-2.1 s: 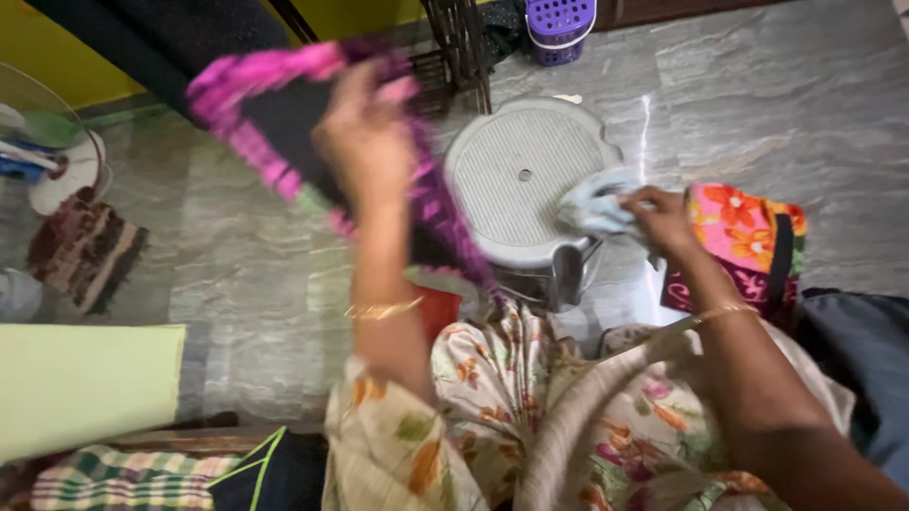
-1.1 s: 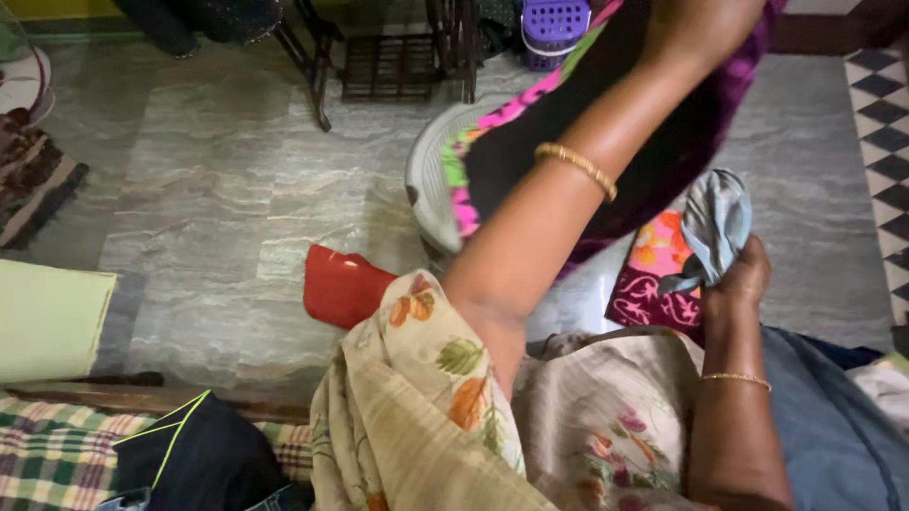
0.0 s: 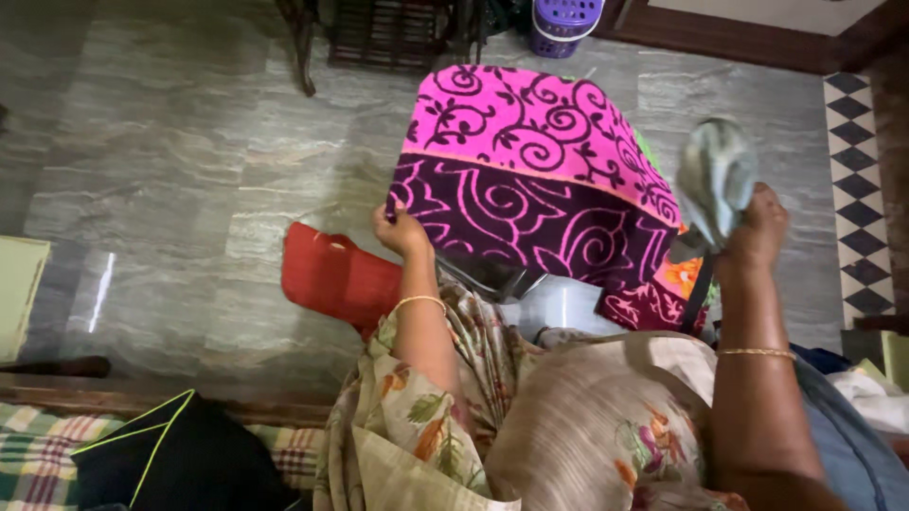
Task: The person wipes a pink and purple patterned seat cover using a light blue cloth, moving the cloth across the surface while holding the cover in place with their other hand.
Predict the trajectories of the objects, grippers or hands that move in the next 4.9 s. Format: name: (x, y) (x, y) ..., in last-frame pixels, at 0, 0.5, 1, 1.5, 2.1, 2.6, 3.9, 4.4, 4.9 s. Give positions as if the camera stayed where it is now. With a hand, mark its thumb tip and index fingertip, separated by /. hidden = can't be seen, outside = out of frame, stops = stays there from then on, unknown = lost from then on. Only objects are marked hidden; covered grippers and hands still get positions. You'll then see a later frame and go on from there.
pink and purple patterned seat cover: (537, 173) (518, 179) (502, 162) (517, 157) (511, 159) (516, 163) (538, 170) (534, 178) (530, 175)
light blue cloth: (714, 177) (554, 139) (524, 153) (470, 138) (596, 84) (555, 70) (515, 132) (609, 205) (623, 230)
left hand: (399, 199)/(395, 201) (431, 219)/(421, 220) (428, 186)/(415, 192) (442, 189)/(423, 174) (435, 182)/(433, 193) (439, 184)/(437, 193) (432, 185)/(430, 199) (431, 189)/(428, 204) (429, 190)/(426, 206)
right hand: (756, 187)/(736, 185) (583, 132)/(596, 134) (492, 209)/(514, 153) (465, 171)/(450, 143) (563, 86)/(571, 76) (551, 91)/(553, 78) (493, 166)/(488, 156) (583, 252)/(600, 204) (588, 290)/(613, 225)

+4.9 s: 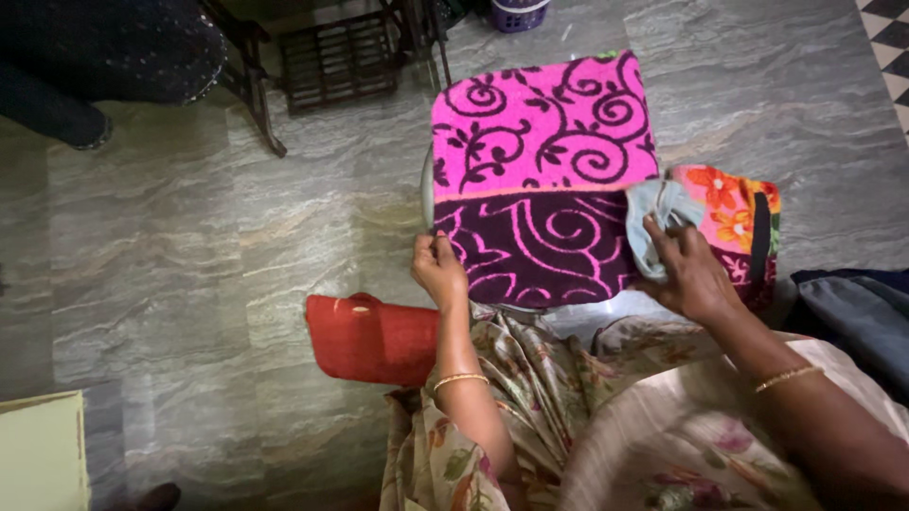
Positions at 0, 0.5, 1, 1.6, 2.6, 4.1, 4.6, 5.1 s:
pink and purple patterned seat cover: (543, 187) (534, 170) (533, 153) (543, 151) (550, 151) (551, 159) (546, 159) (561, 195)
light blue cloth: (659, 220) (679, 203) (618, 162) (465, 205) (478, 240) (551, 160) (536, 128) (590, 160)
left hand: (440, 232)/(442, 250) (442, 232)/(444, 251) (455, 224)/(453, 240) (455, 234)/(451, 224) (450, 240)/(451, 234) (455, 235)/(453, 246) (450, 236)/(449, 249) (480, 235)/(462, 252)
right hand: (636, 290)/(647, 218) (673, 265)/(670, 210) (612, 198)/(621, 149) (484, 238)/(456, 212) (485, 282)/(466, 242) (545, 192)/(540, 168) (542, 163)/(525, 131) (594, 188)/(587, 161)

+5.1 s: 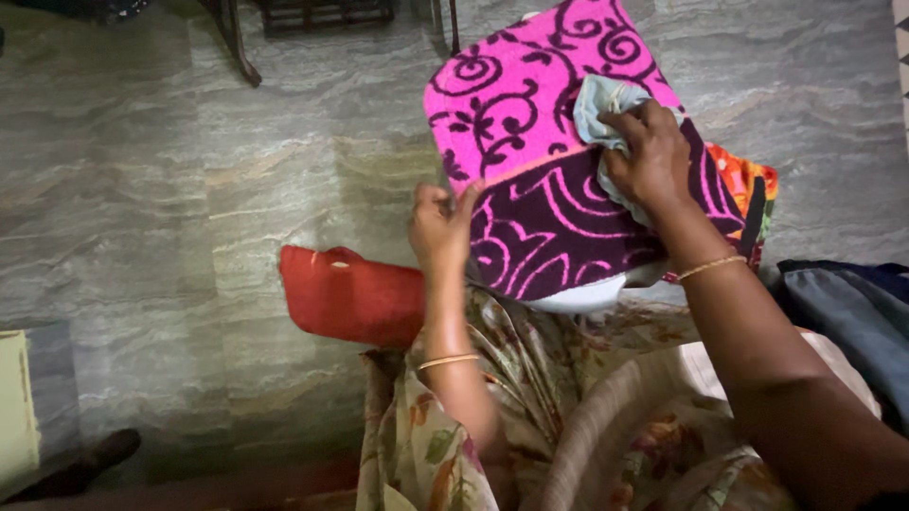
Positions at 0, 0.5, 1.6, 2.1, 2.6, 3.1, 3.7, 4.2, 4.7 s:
pink and purple patterned seat cover: (571, 153) (559, 128) (584, 149) (569, 152) (552, 166) (557, 157) (540, 181) stops
light blue cloth: (608, 116) (594, 86) (461, 115) (534, 33) (579, 58) (483, 135) (587, 139) (554, 156) (554, 149)
left hand: (484, 191)/(462, 208) (519, 191)/(464, 181) (496, 250)/(496, 248) (522, 219)/(497, 237) (516, 223)/(492, 238) (497, 216)/(476, 229) (545, 455)/(563, 436) outside/(312, 510) outside
right hand: (608, 148)/(604, 117) (589, 122)/(592, 94) (484, 163)/(459, 127) (537, 76)/(532, 43) (586, 75)/(583, 42) (496, 186)/(479, 150) (582, 245)/(561, 158) (569, 259)/(518, 182) (566, 259)/(515, 180)

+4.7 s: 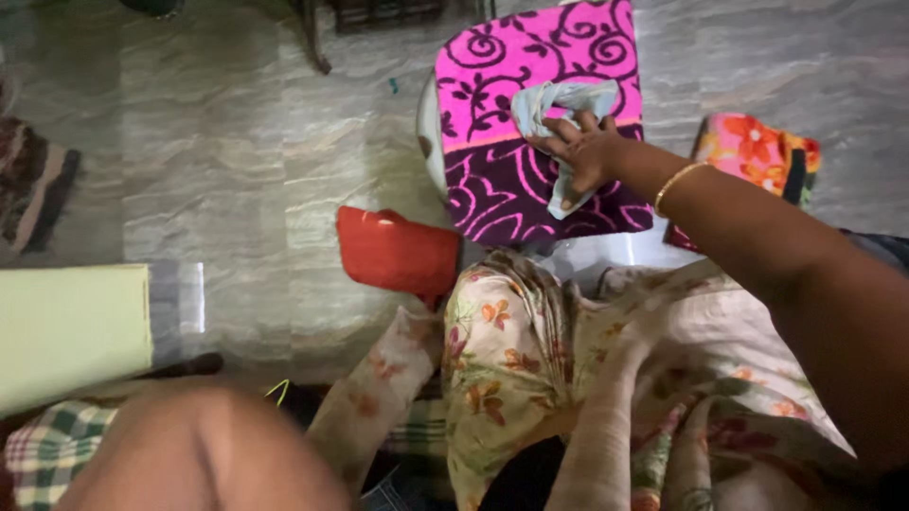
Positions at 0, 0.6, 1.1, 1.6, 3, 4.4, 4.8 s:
pink and purple patterned seat cover: (540, 132) (540, 132) (540, 132) (528, 133) (560, 130) (666, 18) (621, 13)
light blue cloth: (561, 111) (557, 115) (553, 114) (545, 107) (582, 107) (603, 167) (699, 160)
left hand: (296, 401)/(293, 400) (537, 310)/(538, 312) (711, 353)/(704, 353) (489, 192)/(410, 155) (529, 194)/(452, 161) outside outside
right hand: (570, 213)/(527, 141) (566, 218)/(521, 144) (562, 215)/(518, 141) (555, 211)/(511, 137) (576, 192)/(551, 136) (613, 226)/(596, 208) (650, 109)/(652, 93)

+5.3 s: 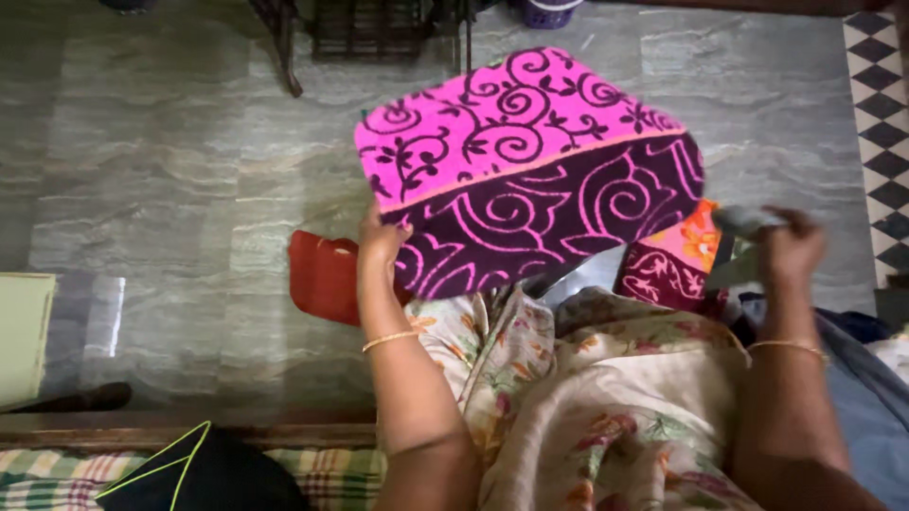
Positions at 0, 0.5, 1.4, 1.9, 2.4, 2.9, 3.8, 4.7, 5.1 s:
pink and purple patterned seat cover: (528, 168) (521, 161) (520, 155) (528, 156) (534, 154) (531, 156) (532, 151) (536, 156) (541, 150)
light blue cloth: (741, 230) (475, 145) (509, 81) (533, 48) (444, 116) (587, 79) (644, 102) (658, 149) (514, 193)
left hand: (413, 228)/(396, 191) (426, 203)/(373, 168) (526, 220)/(524, 181) (525, 219)/(526, 177) (530, 219)/(514, 175) (524, 223)/(532, 177) (492, 202)/(488, 157) (467, 155)/(441, 139) (474, 150)/(442, 138)
right hand: (771, 233)/(762, 209) (484, 185)/(473, 139) (505, 134)/(493, 91) (545, 78)/(538, 47) (450, 167)/(432, 135) (589, 116)/(588, 85) (630, 142)/(641, 108) (645, 185)/(654, 152) (492, 246)/(488, 208)

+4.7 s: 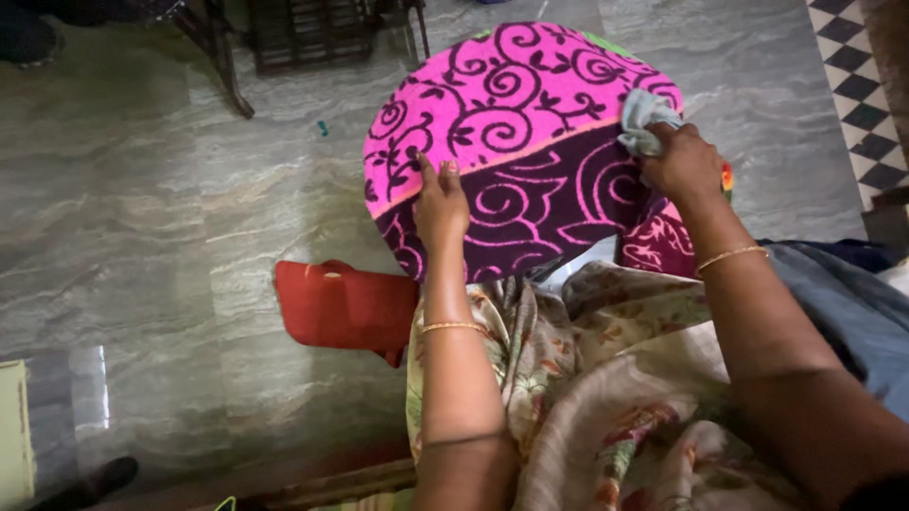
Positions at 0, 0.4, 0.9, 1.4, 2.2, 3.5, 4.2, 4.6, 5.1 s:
pink and purple patterned seat cover: (523, 153) (527, 147) (528, 144) (535, 153) (532, 148) (518, 154) (500, 169) stops
light blue cloth: (646, 121) (508, 197) (661, 166) (494, 197) (546, 147) (588, 109) (583, 96) (375, 142) (527, 38)
left hand: (450, 166)/(418, 153) (458, 161)/(419, 152) (459, 158)/(420, 149) (456, 172)/(418, 163) (451, 196)/(402, 183) (407, 197)/(401, 205) (525, 223)/(459, 167) (513, 198)/(454, 161) (520, 225)/(457, 169)
right hand: (639, 161)/(643, 124) (496, 257)/(483, 218) (664, 199)/(670, 162) (485, 261)/(466, 231) (525, 203)/(510, 168) (581, 162)/(585, 117) (584, 147)/(587, 105) (418, 176)/(385, 135) (532, 71)/(528, 31)

